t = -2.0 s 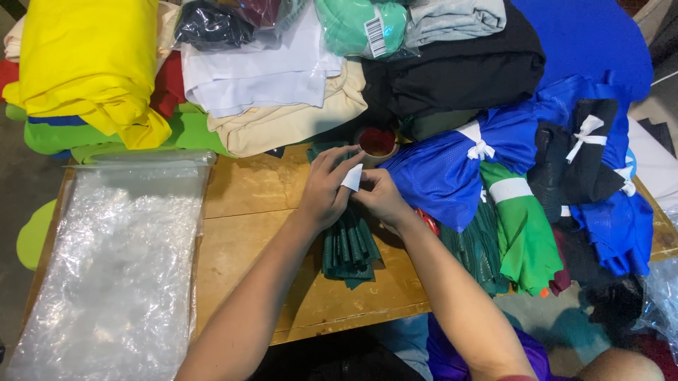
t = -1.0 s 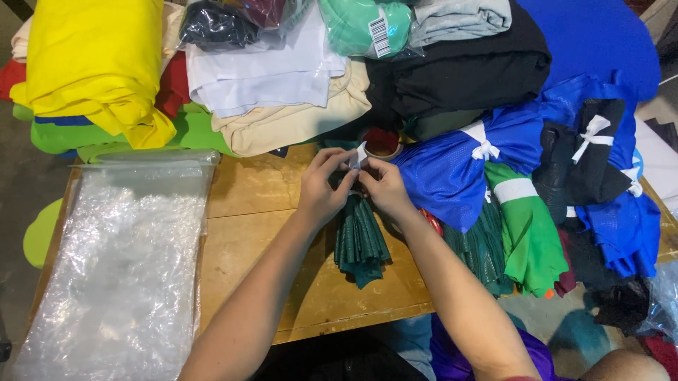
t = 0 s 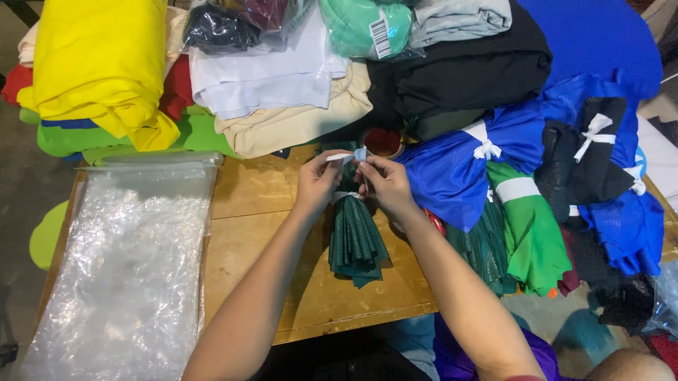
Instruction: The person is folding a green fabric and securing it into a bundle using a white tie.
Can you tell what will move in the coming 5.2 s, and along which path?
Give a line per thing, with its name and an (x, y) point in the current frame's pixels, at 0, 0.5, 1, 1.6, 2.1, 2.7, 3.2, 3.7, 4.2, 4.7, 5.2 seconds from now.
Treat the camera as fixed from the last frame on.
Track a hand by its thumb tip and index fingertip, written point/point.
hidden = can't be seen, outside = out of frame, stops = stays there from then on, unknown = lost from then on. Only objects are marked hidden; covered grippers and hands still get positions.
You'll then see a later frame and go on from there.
white fabric tie: (351, 160) (353, 165) (357, 167) (353, 171) (353, 170) (348, 176) (348, 180) (346, 177) (352, 176) (353, 178) (347, 178)
left hand: (337, 161)/(350, 153) (346, 166)/(346, 161) (349, 166)/(352, 153) (352, 167)/(351, 163) (352, 167)/(353, 166) (346, 164)/(347, 163) (340, 157)/(350, 165) (354, 175)/(352, 162) (352, 177)/(352, 166) (346, 169)/(349, 164) (342, 161)/(341, 155)

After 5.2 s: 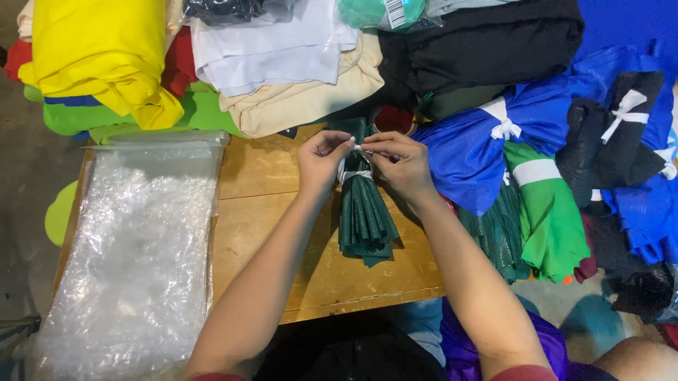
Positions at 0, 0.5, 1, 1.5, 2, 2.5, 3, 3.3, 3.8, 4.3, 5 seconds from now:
left hand: (351, 141)/(350, 134) (349, 140)/(349, 132) (337, 166)/(341, 160) (328, 161)/(329, 147) (323, 172)/(321, 160) (330, 160)/(334, 150) (345, 157)/(351, 153) (366, 159)/(364, 156) (357, 157)/(354, 146) (354, 164)/(347, 160) (349, 158)/(348, 158)
right hand: (369, 151)/(362, 146) (375, 140)/(373, 134) (388, 150)/(379, 151) (396, 153)/(391, 160) (405, 152)/(402, 158) (394, 151)/(383, 140) (368, 167)/(363, 162) (378, 161)/(374, 160) (370, 159)/(362, 157) (361, 165)/(359, 159) (363, 161)/(363, 160)

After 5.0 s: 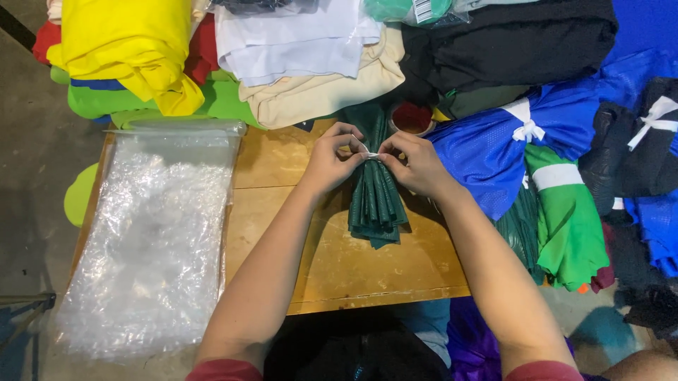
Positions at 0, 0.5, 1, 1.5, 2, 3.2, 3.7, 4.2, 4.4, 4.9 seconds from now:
dark green fabric bundle: (373, 180) (376, 177) (371, 181) (375, 183) (394, 199) (388, 190) (384, 191) (369, 186) (368, 191) (366, 182)
white fabric tie: (370, 156) (376, 148) (375, 151) (382, 146) (417, 148) (395, 152) (385, 160) (372, 168) (374, 171) (371, 163)
left hand: (366, 153)/(365, 153) (366, 146)/(368, 146) (363, 146)/(368, 144) (372, 141)/(376, 146) (413, 166)/(406, 175) (398, 154)/(398, 158) (391, 162)/(392, 158) (350, 112)/(367, 133) (382, 134)/(372, 148) (370, 130)/(357, 152)
right hand: (380, 156)/(380, 155) (387, 148)/(385, 145) (392, 139)/(388, 142) (403, 138)/(396, 137) (401, 150)/(400, 137) (393, 128)/(399, 137) (392, 151)/(400, 154) (389, 178)/(387, 184) (390, 175)/(389, 179) (393, 169)/(393, 177)

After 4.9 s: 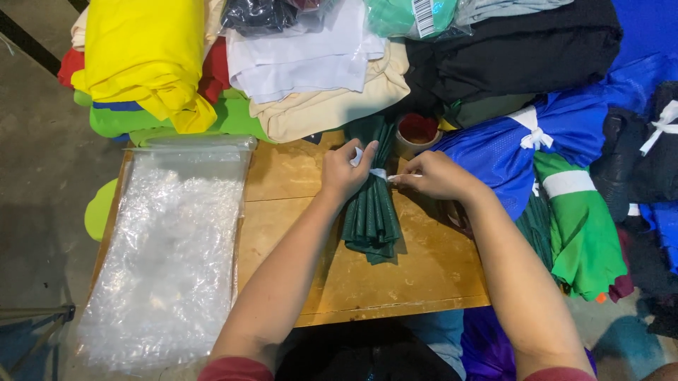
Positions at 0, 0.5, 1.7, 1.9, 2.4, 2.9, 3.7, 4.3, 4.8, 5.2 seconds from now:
dark green fabric bundle: (372, 193) (373, 190) (371, 202) (370, 203) (373, 195) (377, 193) (364, 190) (361, 188) (354, 193) (365, 218)
white fabric tie: (377, 174) (376, 174) (378, 167) (380, 168) (378, 159) (373, 159) (365, 164) (359, 165) (356, 167) (365, 164)
left hand: (375, 142)/(363, 164) (353, 134)/(347, 159) (389, 167)/(388, 164) (390, 167)/(390, 164) (381, 158)/(383, 150) (380, 160)/(380, 151) (365, 151)/(364, 152) (362, 152)/(362, 152) (356, 145)/(361, 156) (392, 160)/(394, 171)
right hand: (398, 180)/(400, 187) (414, 188)/(413, 192) (389, 157)/(388, 166) (391, 155)/(386, 160) (388, 161)/(388, 157) (382, 167)/(380, 160) (376, 158)/(372, 156) (367, 165)/(363, 167) (360, 167)/(356, 168) (370, 171)/(376, 178)

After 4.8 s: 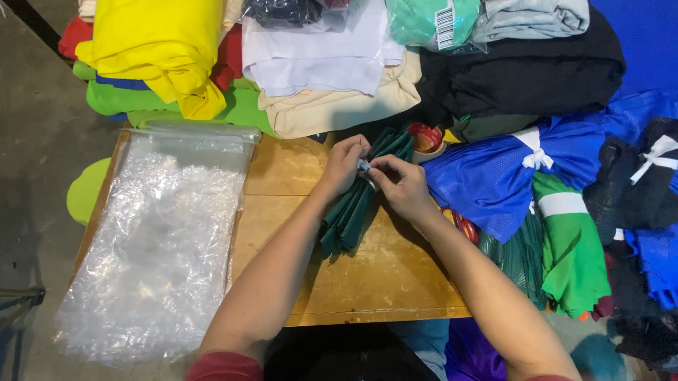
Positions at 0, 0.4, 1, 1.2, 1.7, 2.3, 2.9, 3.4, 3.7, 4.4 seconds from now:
dark green fabric bundle: (359, 194) (369, 220) (365, 216) (363, 216) (373, 205) (377, 196) (380, 195) (384, 187) (382, 186) (377, 186)
white fabric tie: (363, 168) (372, 166) (388, 162) (389, 163) (392, 153) (393, 154) (391, 158) (393, 154) (394, 155) (385, 161)
left hand: (364, 147)/(369, 158) (401, 164)/(402, 176) (402, 160)/(405, 121) (407, 164)/(408, 124) (377, 155)/(385, 145) (376, 148)/(378, 150) (385, 164)/(381, 150) (382, 158)/(378, 156) (378, 155)/(376, 157) (371, 151)/(376, 163)
right hand: (369, 168)/(365, 170) (377, 173)/(382, 181) (371, 174)/(375, 181) (369, 174)/(374, 181) (377, 160)/(374, 162) (377, 156)/(382, 154) (380, 153)/(384, 150) (382, 153)/(387, 144) (384, 155)/(385, 148) (383, 161)/(381, 157)

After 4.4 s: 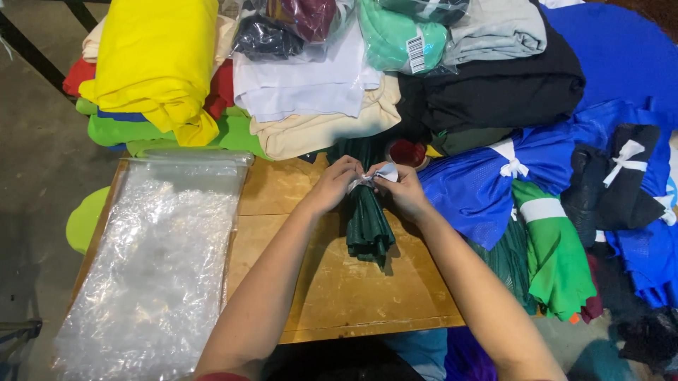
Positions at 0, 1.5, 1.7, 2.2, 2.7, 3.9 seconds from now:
right hand: (371, 178)/(368, 174) (377, 179)/(370, 175) (375, 181)/(369, 178) (373, 189)/(367, 186) (379, 191)/(367, 183) (388, 193)/(379, 197)

